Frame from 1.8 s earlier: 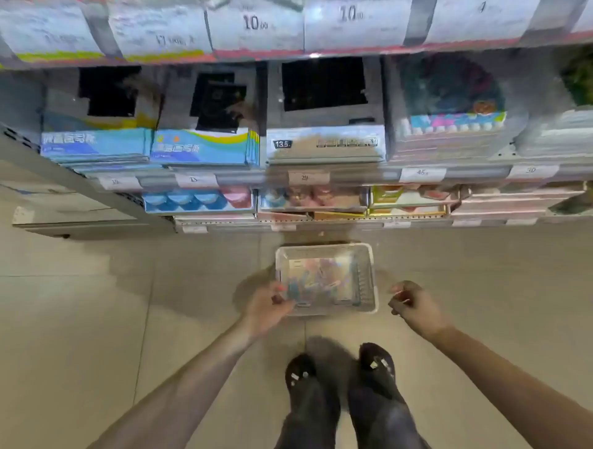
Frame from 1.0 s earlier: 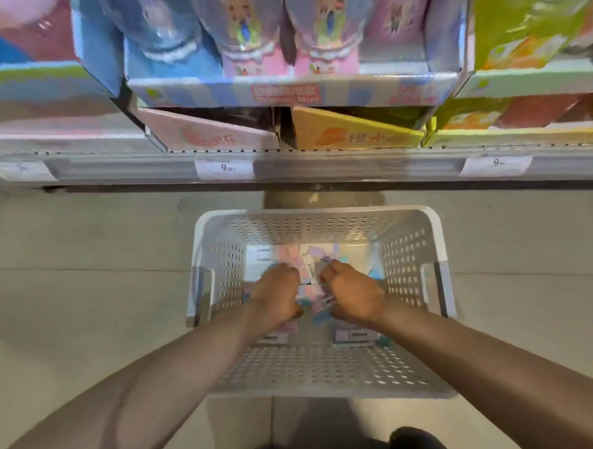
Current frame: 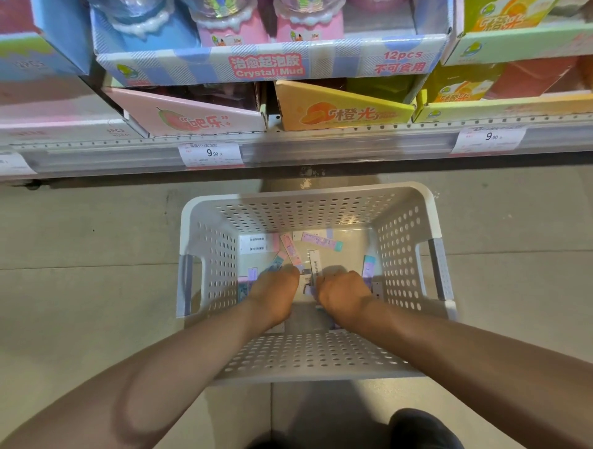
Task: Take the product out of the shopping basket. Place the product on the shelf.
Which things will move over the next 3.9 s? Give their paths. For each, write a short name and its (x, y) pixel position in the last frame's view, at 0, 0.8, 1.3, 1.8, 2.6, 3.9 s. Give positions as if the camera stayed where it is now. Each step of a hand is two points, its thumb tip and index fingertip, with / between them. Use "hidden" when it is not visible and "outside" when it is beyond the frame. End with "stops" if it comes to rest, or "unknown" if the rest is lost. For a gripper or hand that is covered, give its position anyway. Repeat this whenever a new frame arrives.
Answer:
bunch of pastel stick erasers: (315, 273) (319, 265) (309, 266) (308, 204) hidden hidden
left hand: (279, 302)/(289, 284) (287, 266)/(276, 258) (284, 265)/(278, 265) (278, 225)/(273, 239) unknown
right hand: (339, 296)/(322, 274) (335, 268)/(331, 243) (306, 276)/(307, 272) (312, 237)/(325, 245) unknown

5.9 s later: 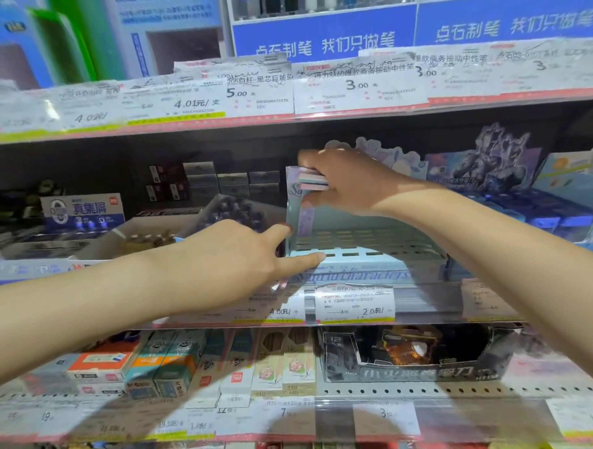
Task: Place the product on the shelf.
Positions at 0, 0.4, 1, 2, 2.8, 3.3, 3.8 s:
bunch of pastel stick erasers: (311, 185) (311, 202) (319, 192) (332, 212) (317, 193) (311, 204) (325, 190)
bunch of pink stick erasers: hidden hidden (280, 264) (271, 196) hidden hidden (265, 268)
right hand: (299, 204)/(316, 184) (300, 208)/(299, 194) (295, 213)/(308, 207) (303, 233)/(312, 236) (302, 198)/(304, 181) (295, 208)/(296, 198) (298, 196)/(309, 209)

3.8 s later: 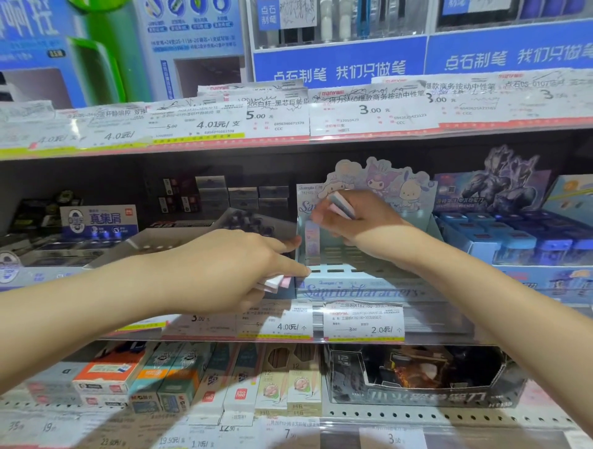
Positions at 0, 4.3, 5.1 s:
bunch of pastel stick erasers: (335, 207) (315, 232) (309, 244)
right hand: (308, 212)/(319, 225) (299, 227)/(307, 209) (302, 225)/(291, 223)

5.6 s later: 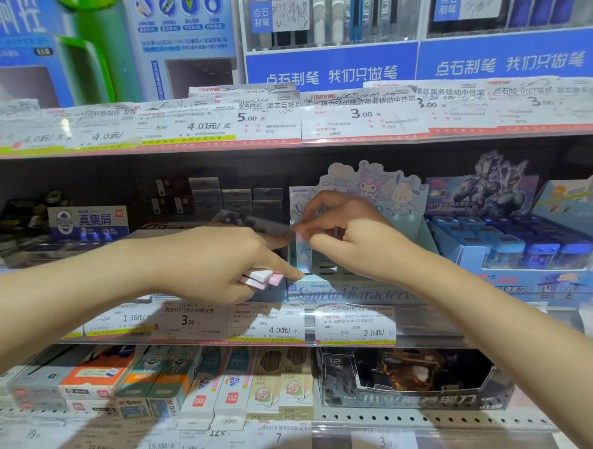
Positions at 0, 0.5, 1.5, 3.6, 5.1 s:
bunch of pink stick erasers: (262, 278) (268, 232) (266, 250) (261, 283) (282, 238)
pink and blue stick eraser: hidden hidden (270, 269) (304, 257) (304, 251)
left hand: (286, 278)/(305, 253) (306, 258)/(283, 270) (295, 240)/(299, 264) (262, 283)/(296, 265) (272, 235)/(297, 232)
right hand: (298, 232)/(289, 237) (292, 228)/(285, 221) (308, 240)/(309, 228) (312, 242)/(286, 237) (331, 213)/(320, 183)

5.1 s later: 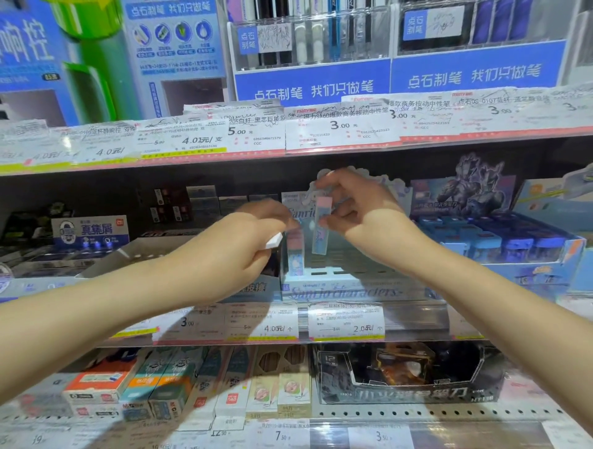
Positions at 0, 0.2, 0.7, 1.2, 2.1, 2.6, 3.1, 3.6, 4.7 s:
bunch of pink stick erasers: (274, 241) (275, 248) (269, 241) (268, 239) (280, 235) (300, 235) (323, 217) (314, 232) (324, 242)
pink and teal stick eraser: (322, 225) (320, 228) (314, 234) (317, 237) hidden hidden (316, 240) hidden hidden
left hand: (264, 238)/(289, 235) (267, 246)/(304, 231) (262, 245)/(267, 237) (265, 239)/(311, 225) (289, 265)/(285, 261) (291, 234)/(292, 225) (279, 261)/(302, 237) (273, 264)/(288, 261) (297, 241)/(303, 217)
right hand: (320, 216)/(309, 188) (322, 220)/(312, 205) (325, 216)/(305, 212) (327, 222)/(309, 224) (289, 238)/(285, 228) (316, 248)/(311, 233) (321, 220)/(307, 185) (311, 236)/(301, 209) (342, 221)/(327, 197)

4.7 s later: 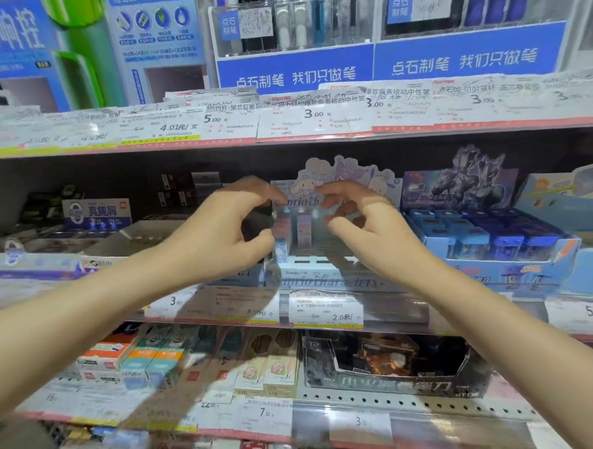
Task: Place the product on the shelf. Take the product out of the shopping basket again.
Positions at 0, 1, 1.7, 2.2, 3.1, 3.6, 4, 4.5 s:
left hand: (274, 229)/(287, 206) outside outside outside outside outside outside outside
right hand: (325, 211)/(312, 187) outside outside outside outside outside outside outside

